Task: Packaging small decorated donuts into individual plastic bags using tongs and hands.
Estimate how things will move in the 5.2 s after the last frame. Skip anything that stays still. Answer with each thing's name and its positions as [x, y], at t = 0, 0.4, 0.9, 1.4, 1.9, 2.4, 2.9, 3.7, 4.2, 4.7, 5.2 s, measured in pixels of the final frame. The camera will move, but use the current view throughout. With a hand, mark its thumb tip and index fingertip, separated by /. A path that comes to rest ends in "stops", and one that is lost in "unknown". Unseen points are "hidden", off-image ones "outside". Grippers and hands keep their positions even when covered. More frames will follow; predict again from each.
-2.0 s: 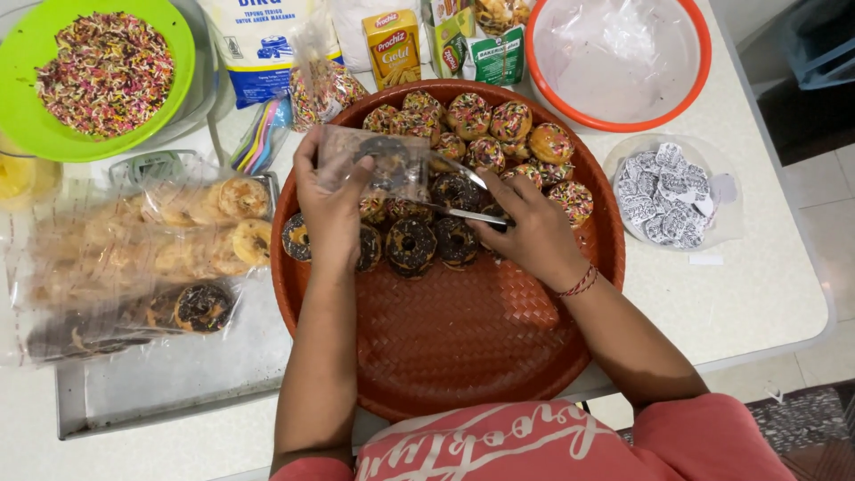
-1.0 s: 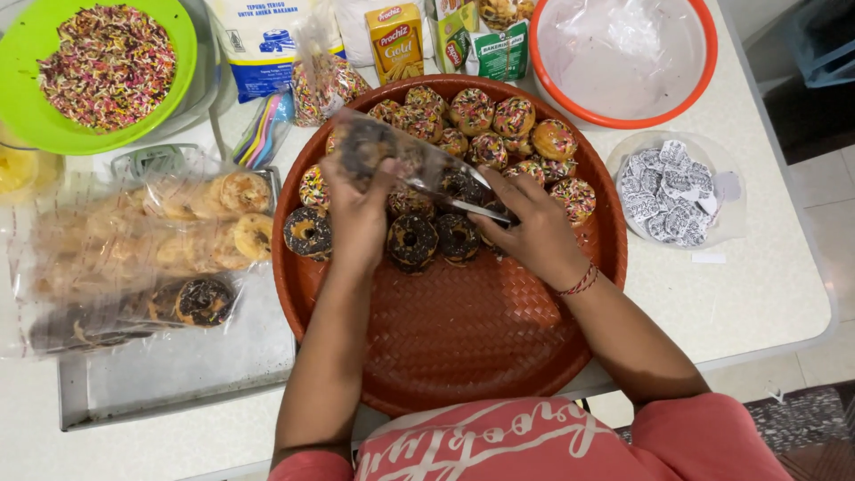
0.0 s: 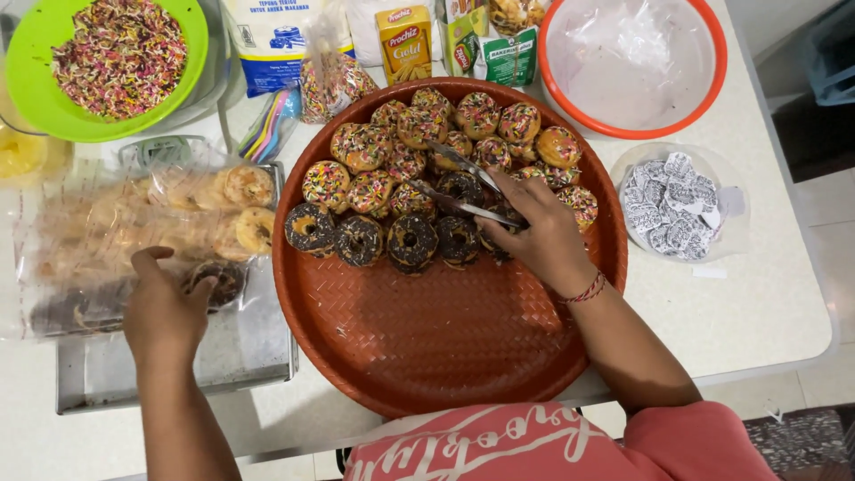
metal tongs: [468, 187] [457, 276] [469, 317] [481, 316] stops
chocolate donut in clear bag: [216, 283] [224, 284] [245, 285] stops
clear plastic bag: hidden hidden hidden hidden [634, 51] [471, 206] [439, 182] [401, 167] [410, 168] [423, 169] [459, 166]
left hand: [213, 278]/[165, 258] [223, 287]/[154, 249] [240, 239]/[232, 236] [426, 187]/[421, 186] [404, 190]/[409, 194] [463, 196]/[447, 161] [408, 168]/[404, 146] [399, 155]/[395, 163] [410, 158]/[398, 154] [422, 171]/[403, 151] [416, 168]/[413, 161]
right hand: [481, 222]/[491, 171] [485, 302]/[465, 249] [489, 346]/[474, 278] [588, 98]/[617, 47] [630, 72]/[629, 37] [490, 203]/[464, 165] [460, 190]/[467, 144] [454, 203]/[455, 195] [446, 207]/[449, 196] [464, 192]/[457, 194] [471, 175]/[468, 163]

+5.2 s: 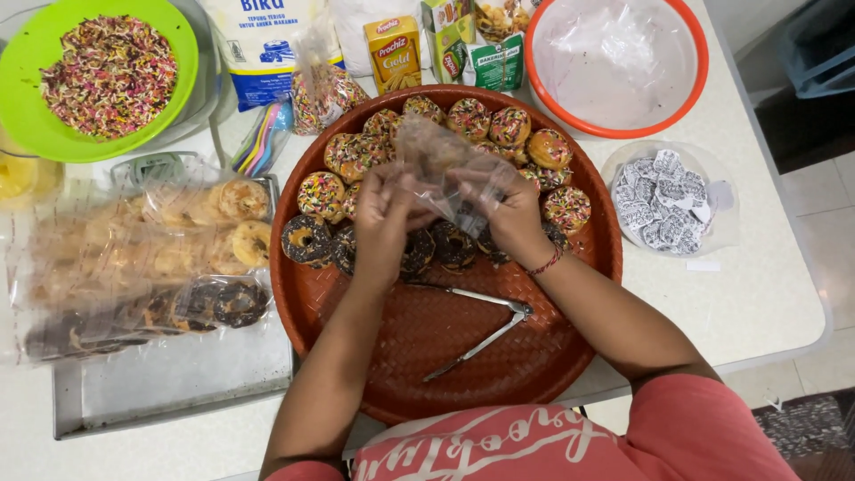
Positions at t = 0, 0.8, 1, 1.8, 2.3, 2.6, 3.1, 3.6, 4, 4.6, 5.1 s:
metal tongs: [477, 319] [477, 319] [477, 319] [477, 319] [477, 319] [477, 319] [466, 319] [477, 249] [467, 245] [446, 185] [444, 185]
clear plastic bag: [448, 174] [467, 159] [455, 171] [414, 204] [436, 214] [371, 189] [350, 188] [343, 187] [341, 186] [317, 172] [334, 178]
chocolate sprinkle donut: [414, 249] [414, 249] [414, 249] [414, 249] [414, 249] [414, 249] [414, 249] [414, 249] [403, 243] [377, 175] [380, 174]
left hand: [405, 177]/[402, 171] [384, 175]/[394, 192] [391, 176]/[399, 194] [374, 175]/[373, 165] [401, 176]/[397, 174] [325, 172]/[325, 176] [297, 179]/[308, 177] [292, 181]/[304, 177] [288, 181]/[302, 177] [266, 192]/[269, 166] [284, 187]/[278, 161]
right hand: [460, 182]/[456, 171] [483, 173]/[469, 160] [466, 186]/[456, 179] [425, 230]/[418, 211] [435, 243]/[398, 213] [477, 275]/[454, 246] [495, 345]/[480, 298] [509, 277]/[500, 231] [498, 272]/[485, 231] [469, 211]/[469, 167] [469, 207]/[471, 170]

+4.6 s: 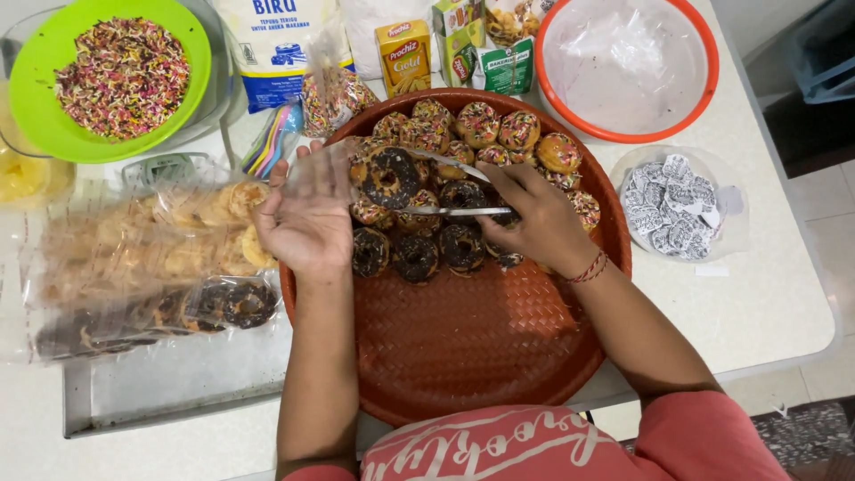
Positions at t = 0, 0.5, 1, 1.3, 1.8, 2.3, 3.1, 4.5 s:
clear plastic bag: [327, 174] [345, 180] [359, 182] [373, 176] [362, 165] [372, 164] [292, 196] [244, 287]
chocolate sprinkle donut: [390, 178] [393, 177] [387, 181] [387, 177] [381, 166] [371, 164] [275, 193] [257, 291]
left hand: [277, 194]/[280, 168] [295, 188]/[289, 163] [319, 181]/[296, 138] [341, 184]/[303, 127] [363, 169]/[326, 140] [376, 167]/[341, 138] [308, 201]/[256, 189] [254, 294]/[192, 240]

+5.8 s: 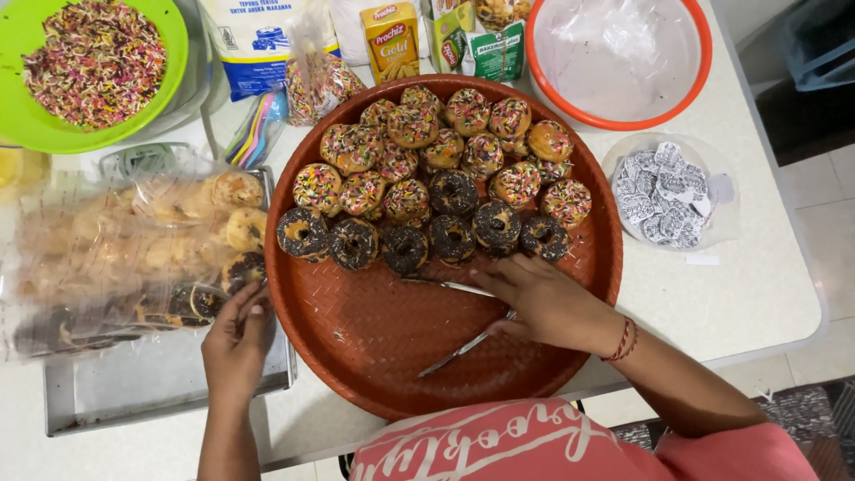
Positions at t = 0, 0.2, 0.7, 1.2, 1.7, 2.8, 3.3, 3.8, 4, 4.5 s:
clear plastic bag: hidden hidden hidden [584, 76] [479, 197] [438, 200] [441, 179] [443, 194] [439, 190] [447, 194]
left hand: [257, 307]/[256, 285] [255, 305]/[246, 273] [271, 314]/[253, 280] [251, 322]/[239, 300] [449, 248]/[401, 162] [422, 188]/[430, 196] [431, 189]/[432, 194] [468, 225]/[442, 164] [424, 188]/[441, 169] [509, 251]/[488, 176]
right hand: [488, 330]/[472, 272] [490, 313]/[477, 267] [591, 76]/[592, 59] [592, 75]/[590, 82] [482, 196]/[475, 208] [471, 191]/[478, 158] [447, 207]/[446, 169] [446, 207]/[443, 199] [440, 212]/[434, 212] [428, 199]/[426, 192]

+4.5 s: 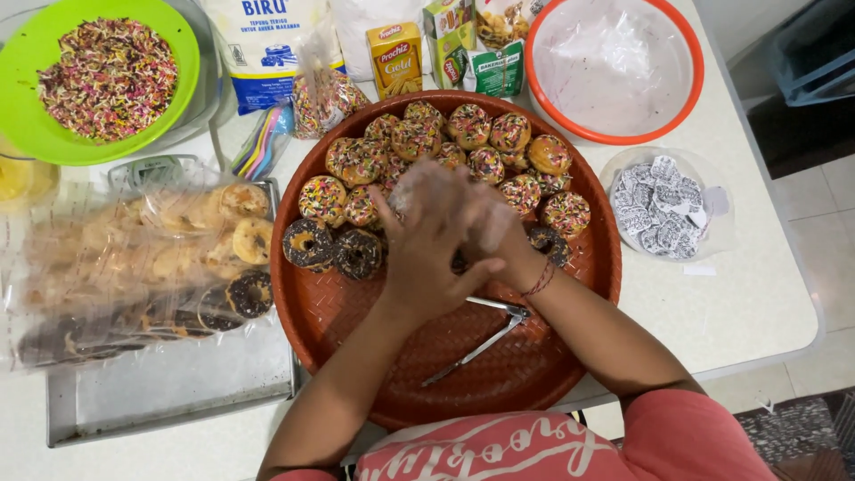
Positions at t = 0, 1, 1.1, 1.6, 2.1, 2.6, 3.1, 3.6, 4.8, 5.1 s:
metal tongs: [474, 325] [474, 325] [474, 325] [464, 325] [438, 267] [427, 252] [436, 222] [439, 223] [448, 227] [447, 224]
clear plastic bag: [448, 207] [352, 205] [326, 194] [280, 187] [282, 182] [281, 180] [304, 183] [326, 191] [357, 186] [361, 183]
chocolate sprinkle donut: [358, 254] [358, 254] [358, 254] [358, 254] [358, 254] [351, 244] [368, 200] [372, 196] [379, 202] [382, 195]
left hand: [508, 263]/[487, 190] [327, 179]/[315, 172] [291, 182]/[285, 176] [233, 194]/[244, 182] [236, 193]/[246, 179] [237, 192]/[247, 178] [264, 184]/[260, 170] [298, 181]/[283, 165] [327, 182]/[315, 144] [355, 180]/[344, 144]
right hand: [429, 211]/[426, 205] [465, 245]/[447, 208] [501, 280]/[482, 244] [487, 355]/[473, 299] [458, 298]/[450, 251] [452, 282]/[445, 237] [460, 263]/[461, 220] [461, 258]/[465, 216] stops

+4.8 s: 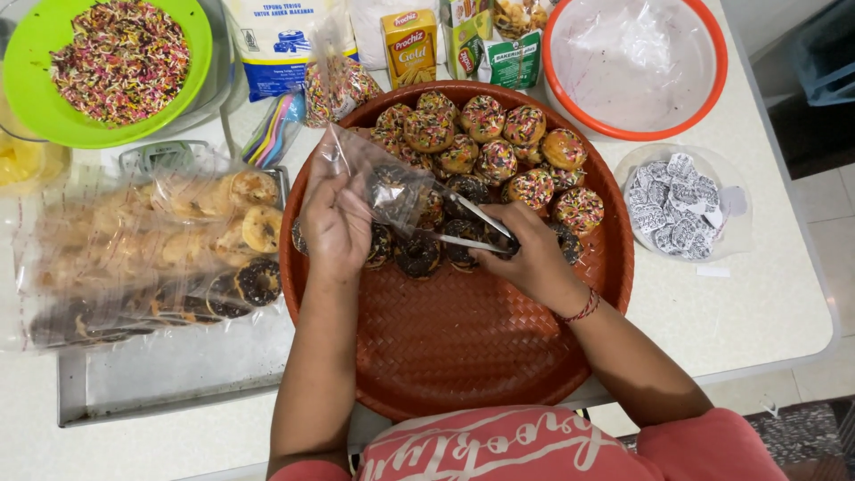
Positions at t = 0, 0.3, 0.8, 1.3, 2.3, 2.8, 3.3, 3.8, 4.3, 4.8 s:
metal tongs: [461, 222] [460, 218] [460, 216] [463, 215] [469, 208] [468, 207] [463, 209] [459, 218] [453, 222] [440, 293]
clear plastic bag: [370, 178] [375, 174] [365, 170] [384, 171] [204, 317] [235, 281] [228, 285] [238, 280] stops
chocolate sprinkle donut: [394, 194] [398, 188] [377, 179] [381, 173] [225, 319] [256, 280] [256, 284] [262, 276] stops
left hand: [340, 173]/[329, 134] [369, 171]/[358, 135] [370, 170]/[347, 135] [389, 174]/[360, 141] [209, 330]/[204, 308] [225, 268]/[219, 269] [253, 286]/[187, 281] [263, 298]/[276, 289] [249, 285]/[270, 274] [250, 287]/[278, 251]
right hand: [473, 251]/[479, 206] [473, 248]/[481, 206] [474, 246]/[480, 207] [476, 245]/[482, 206] [475, 245]/[489, 200] [476, 238]/[494, 196] [477, 241]/[494, 197] [472, 252]/[486, 207] [471, 251]/[480, 206] [458, 309]/[442, 270]

